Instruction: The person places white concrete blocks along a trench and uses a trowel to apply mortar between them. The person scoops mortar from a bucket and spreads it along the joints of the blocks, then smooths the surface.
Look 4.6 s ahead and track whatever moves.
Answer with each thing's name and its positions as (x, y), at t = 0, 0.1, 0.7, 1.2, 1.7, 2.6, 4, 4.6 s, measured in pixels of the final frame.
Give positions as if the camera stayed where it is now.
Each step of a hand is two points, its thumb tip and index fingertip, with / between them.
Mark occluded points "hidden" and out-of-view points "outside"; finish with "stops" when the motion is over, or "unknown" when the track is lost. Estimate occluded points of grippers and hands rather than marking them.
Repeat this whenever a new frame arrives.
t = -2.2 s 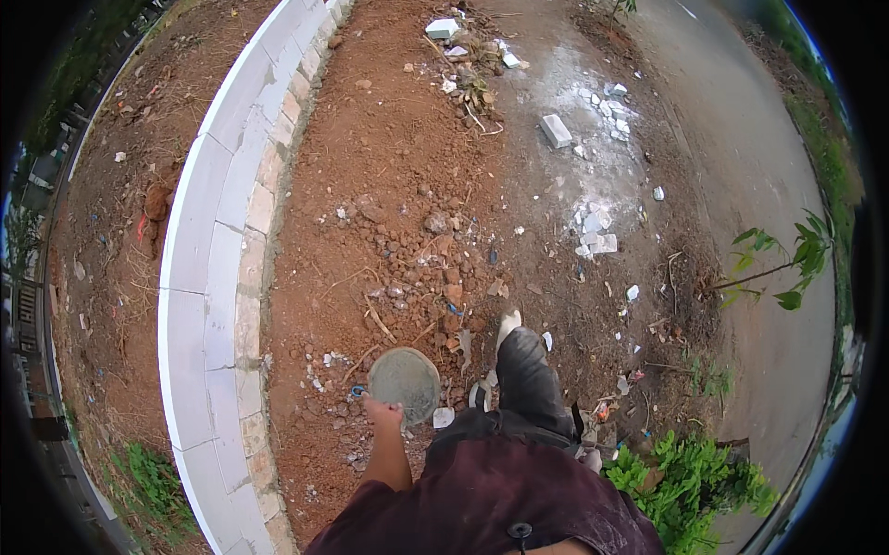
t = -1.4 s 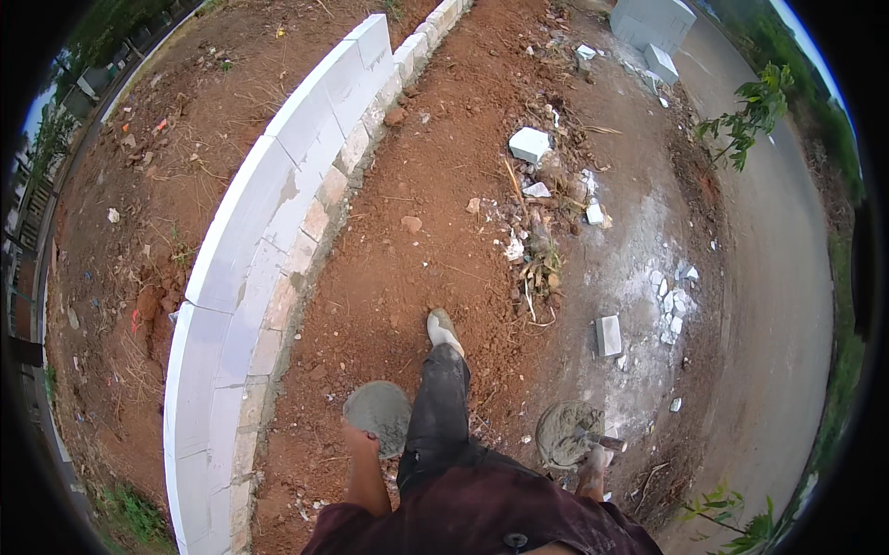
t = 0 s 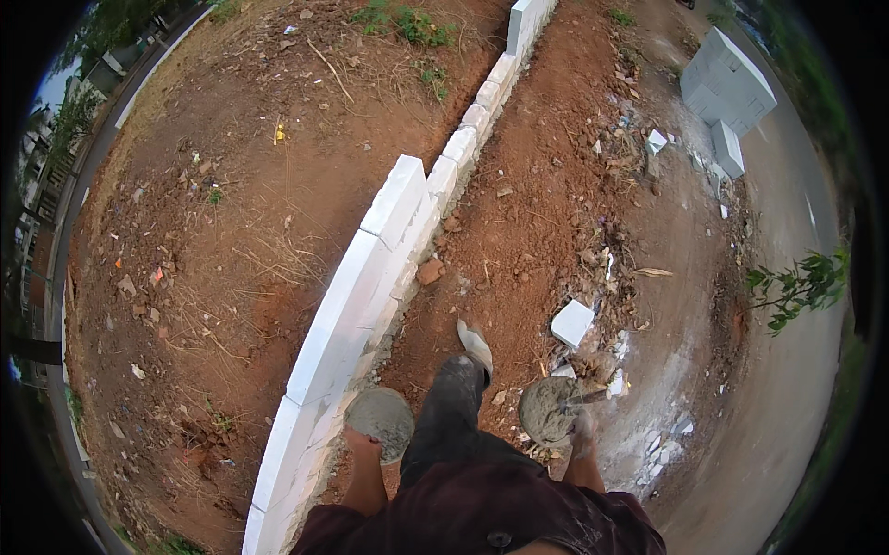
light bucket of smooth mortar: (379, 423) (376, 418) (430, 307) (459, 265) (461, 278) (463, 275) stops
bucket heaped with mortar: (553, 411) (548, 398) (563, 267) (519, 220) (513, 228) (516, 231) (506, 221) (509, 224)
wooden-handled trowel: (578, 401) (579, 381) (576, 235) (521, 193) (514, 208) (520, 211) (506, 192) (511, 197)
left hand: (341, 425)/(357, 426) (344, 415)/(359, 414) (402, 322)/(417, 332) (446, 279)/(454, 286) (463, 286)/(474, 295) (475, 272)/(479, 285) (467, 283)/(467, 292) (465, 285)/(464, 293)
right hand: (568, 406)/(568, 411) (574, 393)/(573, 397) (580, 273)/(583, 277) (534, 228)/(536, 233) (537, 238)/(539, 238) (542, 234)/(545, 233) (525, 227)/(531, 231) (527, 237)/(535, 241)

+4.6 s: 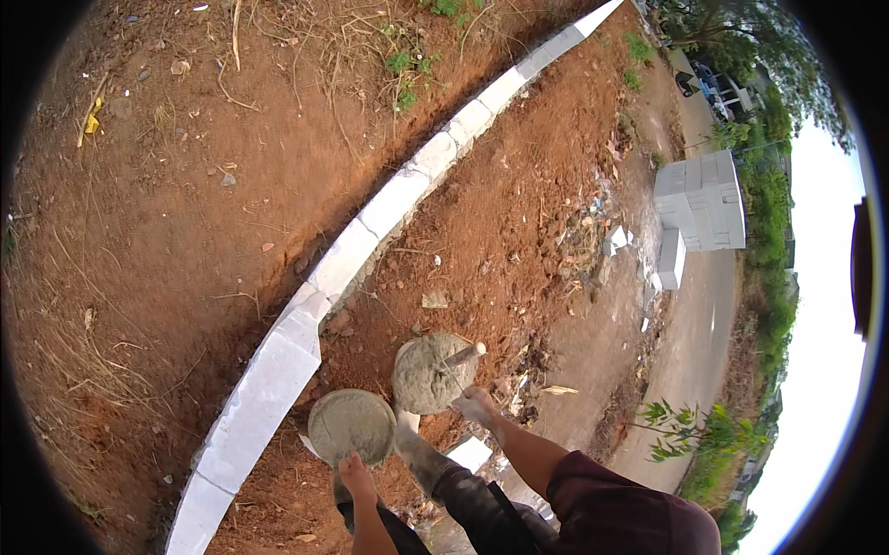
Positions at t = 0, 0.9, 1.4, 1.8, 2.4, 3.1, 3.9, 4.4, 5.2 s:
light bucket of smooth mortar: (351, 427) (355, 426) (353, 431) (362, 433) (362, 440) (363, 445) (362, 438) (364, 441) (361, 426)
left hand: (353, 453)/(352, 465) (363, 455)/(363, 469) (369, 457)/(367, 467) (383, 461)/(375, 455) (207, 465)/(185, 459) (215, 453)/(214, 457) (218, 450)/(214, 453) (220, 452)/(214, 452) (217, 445)/(218, 448)
right hand: (454, 403)/(463, 406) (452, 405)/(462, 404) (416, 422)/(429, 410) (345, 452)/(360, 447) (364, 447)/(377, 441) (370, 442)/(380, 440) (367, 438)/(380, 437) (367, 432)/(375, 427) (380, 430)/(394, 410)

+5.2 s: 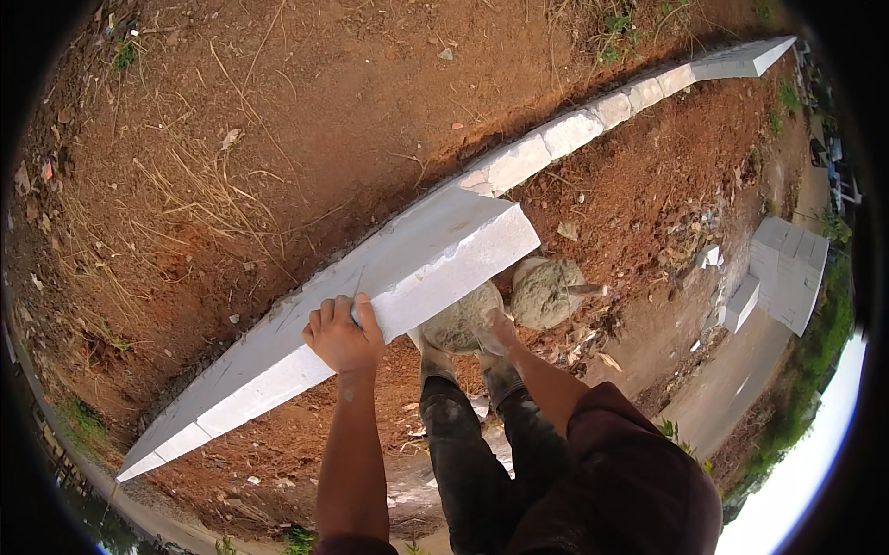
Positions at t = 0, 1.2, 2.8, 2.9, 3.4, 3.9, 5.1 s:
left hand: (360, 298)/(353, 302) (340, 290)/(327, 295) (649, 226)/(639, 228) (644, 242)/(631, 243) (713, 133)/(702, 132) (736, 51)/(726, 43) (729, 56)/(722, 58)
right hand: (475, 327)/(491, 314) (571, 433)/(577, 432) (732, 228)/(730, 234) (741, 216)/(738, 222) (766, 145)/(765, 148) (769, 91)/(768, 93) (732, 50)/(729, 50)

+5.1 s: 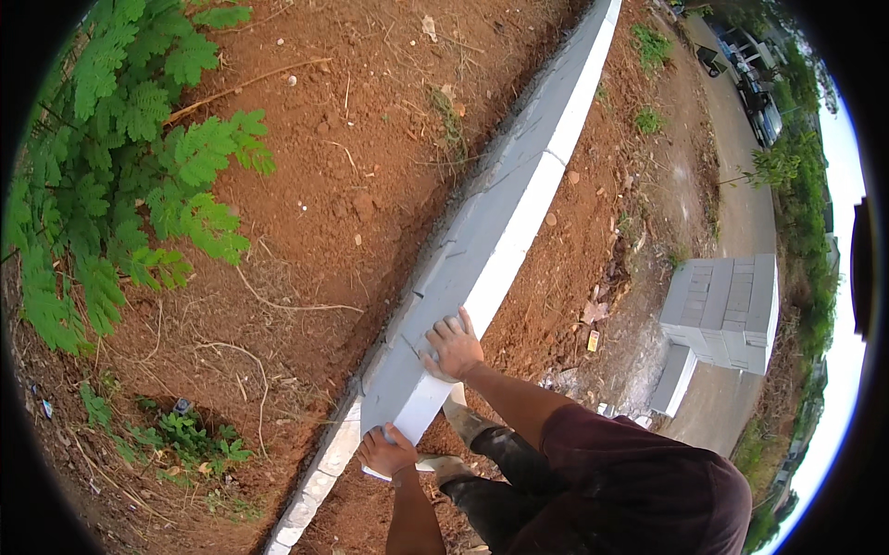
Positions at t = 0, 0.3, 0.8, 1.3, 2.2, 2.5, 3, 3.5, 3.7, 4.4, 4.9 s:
left hand: (386, 424)/(379, 429) (390, 423)/(381, 427) (397, 416)/(386, 422) (417, 483)/(396, 477) outside outside outside stops
right hand: (424, 351)/(431, 333) (430, 349)/(436, 333) (437, 334)/(442, 319) (495, 390)/(505, 375) (316, 547)/(316, 540) outside outside outside outside outside outside

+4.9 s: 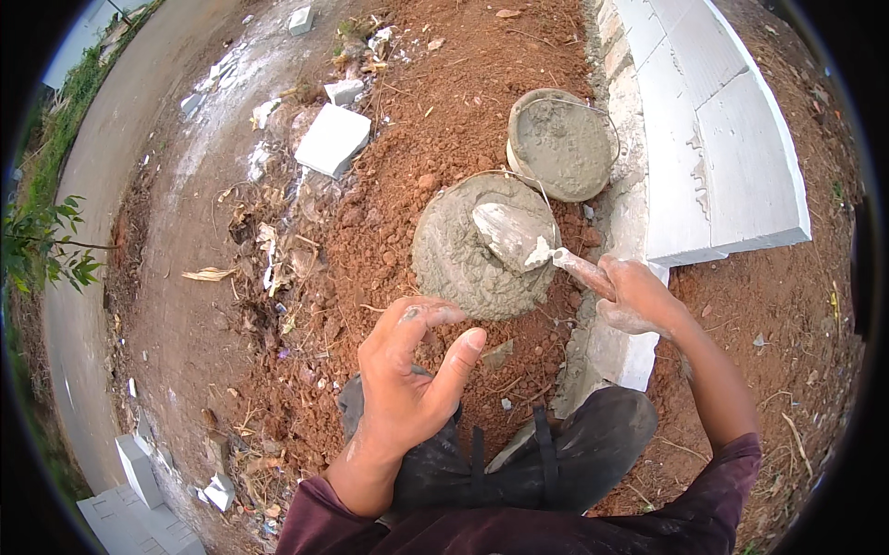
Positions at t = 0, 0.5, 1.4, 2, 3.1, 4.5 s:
wooden-handled trowel: (542, 253) (545, 235) (526, 268) (638, 325) (687, 336) (621, 387)
left hand: (474, 335)/(459, 318) (449, 336)/(437, 320) (419, 326)/(415, 321) (366, 319)/(370, 312) (390, 327)/(363, 310) (644, 356)/(656, 322)
right hand: (606, 300)/(607, 272) (596, 273)/(592, 255) (562, 312)/(564, 295) (636, 385)/(645, 371) (659, 382)/(673, 380) (571, 468)/(593, 467)

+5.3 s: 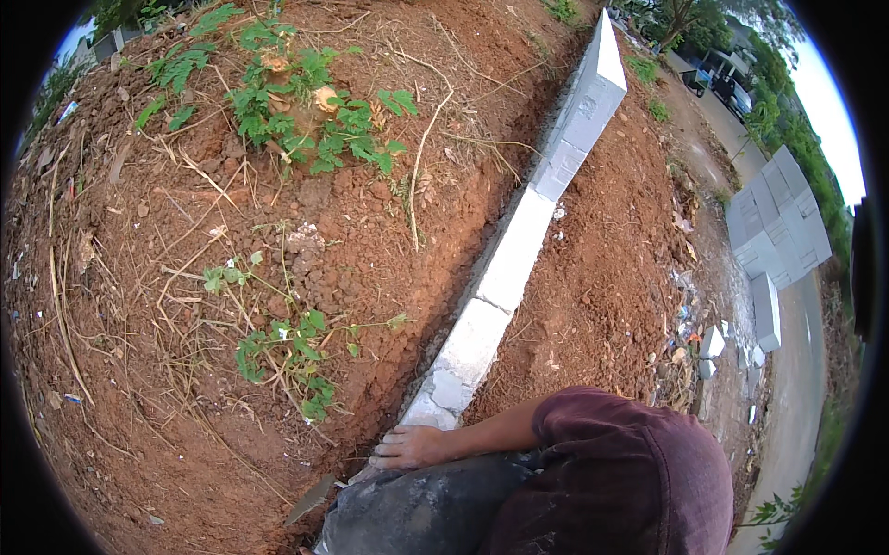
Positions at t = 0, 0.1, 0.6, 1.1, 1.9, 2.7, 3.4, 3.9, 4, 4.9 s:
left hand: (302, 545)/outside (302, 545)/outside (302, 545)/outside (303, 545)/outside (303, 545)/outside (282, 552)/outside outside stops

